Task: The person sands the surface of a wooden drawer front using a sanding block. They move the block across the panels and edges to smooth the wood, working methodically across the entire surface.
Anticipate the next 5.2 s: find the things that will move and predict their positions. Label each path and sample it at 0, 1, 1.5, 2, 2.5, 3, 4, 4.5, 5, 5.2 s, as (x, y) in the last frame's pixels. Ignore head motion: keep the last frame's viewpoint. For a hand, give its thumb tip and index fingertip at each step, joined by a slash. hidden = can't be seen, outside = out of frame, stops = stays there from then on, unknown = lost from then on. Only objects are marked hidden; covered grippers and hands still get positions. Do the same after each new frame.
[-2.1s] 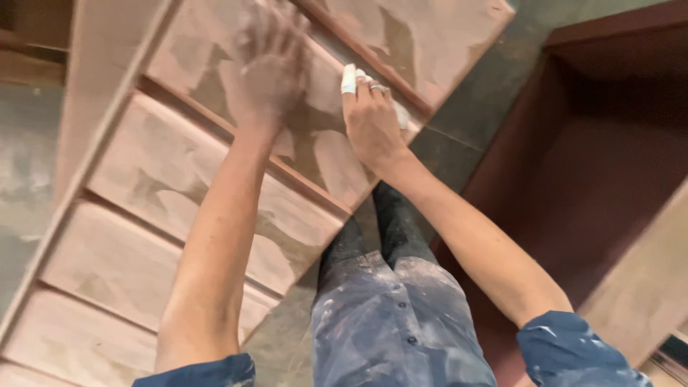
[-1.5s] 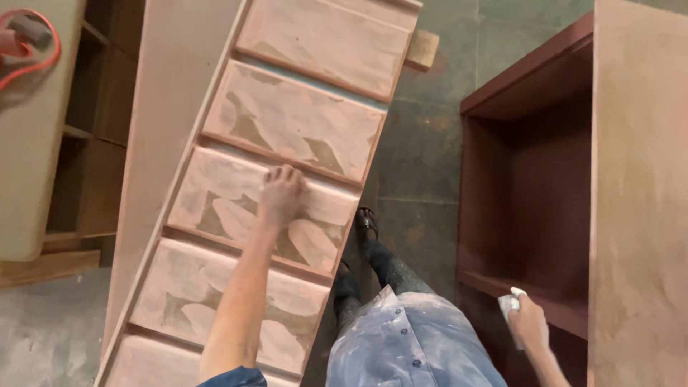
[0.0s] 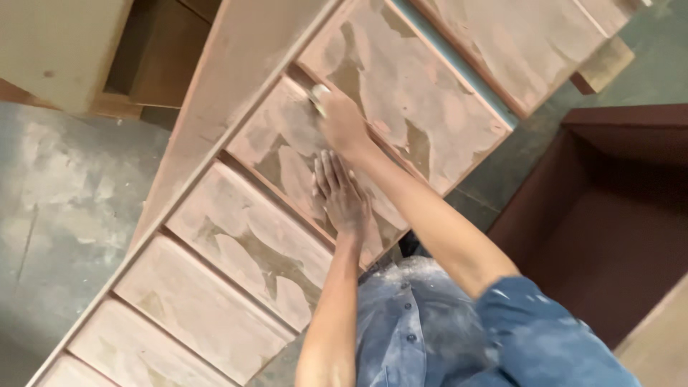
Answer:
small grey sanding block: (317, 102) (544, 308) (626, 230) (467, 208) (365, 241) (369, 221) (314, 166) (283, 136) (268, 115) (289, 140)
left hand: (350, 169)/(331, 148) (409, 207)/(397, 190) (404, 232)/(387, 204) (446, 251)/(435, 219) (380, 253)/(357, 243) (379, 229)/(359, 217) (347, 187)/(326, 175) (306, 153)/(281, 141) (291, 128)/(265, 118) (307, 150)/(281, 139)
right hand: (325, 108)/(319, 99) (555, 306)/(558, 294) (642, 230)/(641, 210) (488, 198)/(475, 181) (427, 169)/(420, 150) (364, 143)/(349, 118) (378, 145)/(357, 118) (378, 141)/(359, 117) (384, 144)/(359, 117) (379, 142)/(354, 115)

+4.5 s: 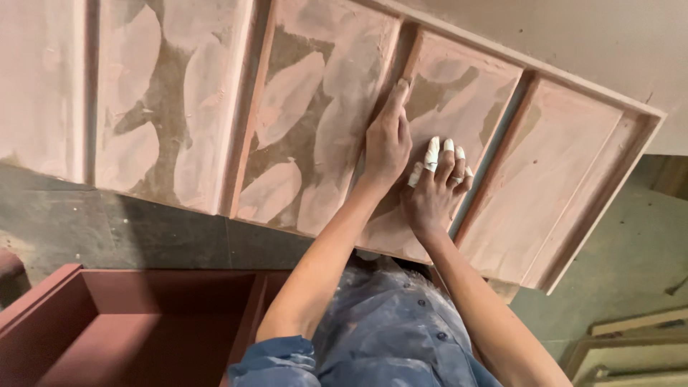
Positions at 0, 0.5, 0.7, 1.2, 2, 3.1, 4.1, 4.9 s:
small grey sanding block: (406, 86) (413, 60) (401, 92) hidden hidden hidden hidden hidden
left hand: (398, 115)/(400, 85) (408, 87)/(408, 57) (397, 113)/(400, 84) (422, 69)/(421, 37) (373, 181)/(377, 156) (314, 256)/(310, 231) (334, 218)/(328, 190) (299, 264)/(292, 240)

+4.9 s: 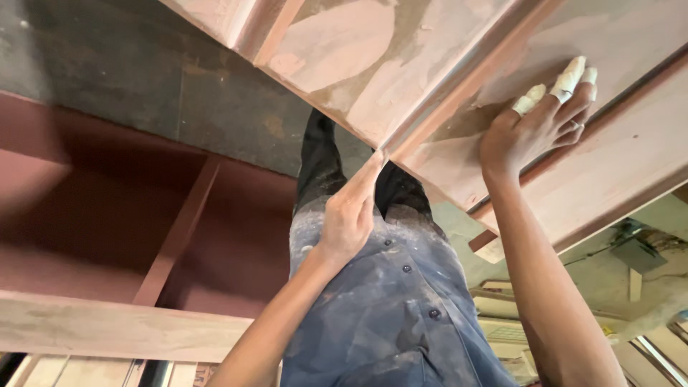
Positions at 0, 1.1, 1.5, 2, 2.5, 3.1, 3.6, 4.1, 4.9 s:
left hand: (370, 184)/(377, 154) (470, 108)/(497, 70) (458, 115)/(486, 74) (378, 186)/(395, 159) (425, 149)/(446, 117) (422, 152)/(446, 119) (415, 155)/(440, 123) (440, 136)/(467, 102) (482, 89)/(526, 45)
right hand: (533, 103)/(576, 68) (527, 96)/(575, 63) (526, 95)/(574, 59) (520, 113)/(568, 68) (517, 110)/(561, 70) (514, 111)/(565, 69) (519, 105)/(568, 64) (519, 102)/(571, 62) (531, 81)/(572, 61)

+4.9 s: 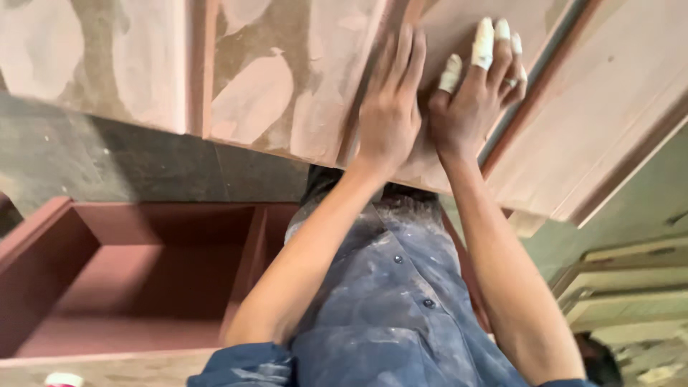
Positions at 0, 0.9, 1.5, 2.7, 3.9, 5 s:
small grey sanding block: hidden (412, 41) hidden (424, 19) hidden hidden
right hand: (456, 63)/(489, 28) (457, 51)/(492, 14) unknown

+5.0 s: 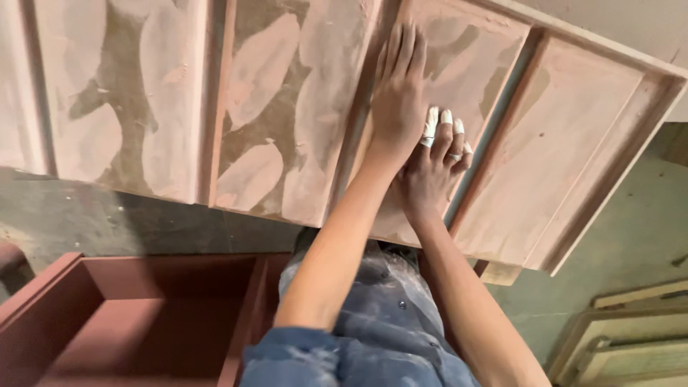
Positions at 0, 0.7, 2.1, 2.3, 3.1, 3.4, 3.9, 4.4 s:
left hand: (413, 70)/(419, 22) (393, 86)/(399, 38) (421, 37)/outside (399, 89)/(396, 40) (416, 52)/(413, 21) (411, 91)/(403, 45) (387, 116)/(383, 75) (363, 164)/(361, 129)
right hand: (404, 143)/(434, 110) (404, 141)/(431, 106) (405, 136)/(434, 103) (410, 128)/(435, 99) (411, 132)/(433, 101) (413, 130)/(435, 99) (411, 127)/(435, 95) (406, 125)/(430, 96)

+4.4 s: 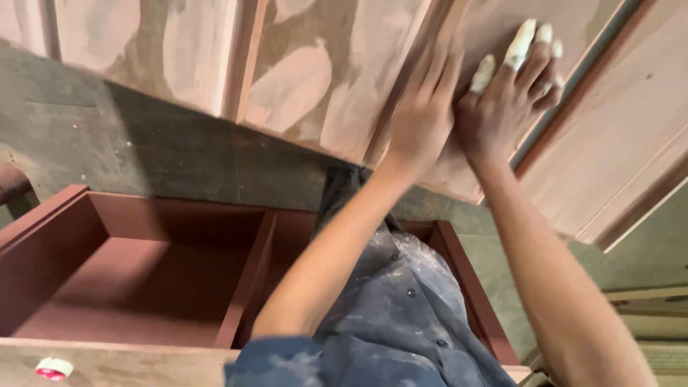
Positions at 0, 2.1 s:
left hand: (434, 102)/(448, 55) (353, 178)/(356, 169)

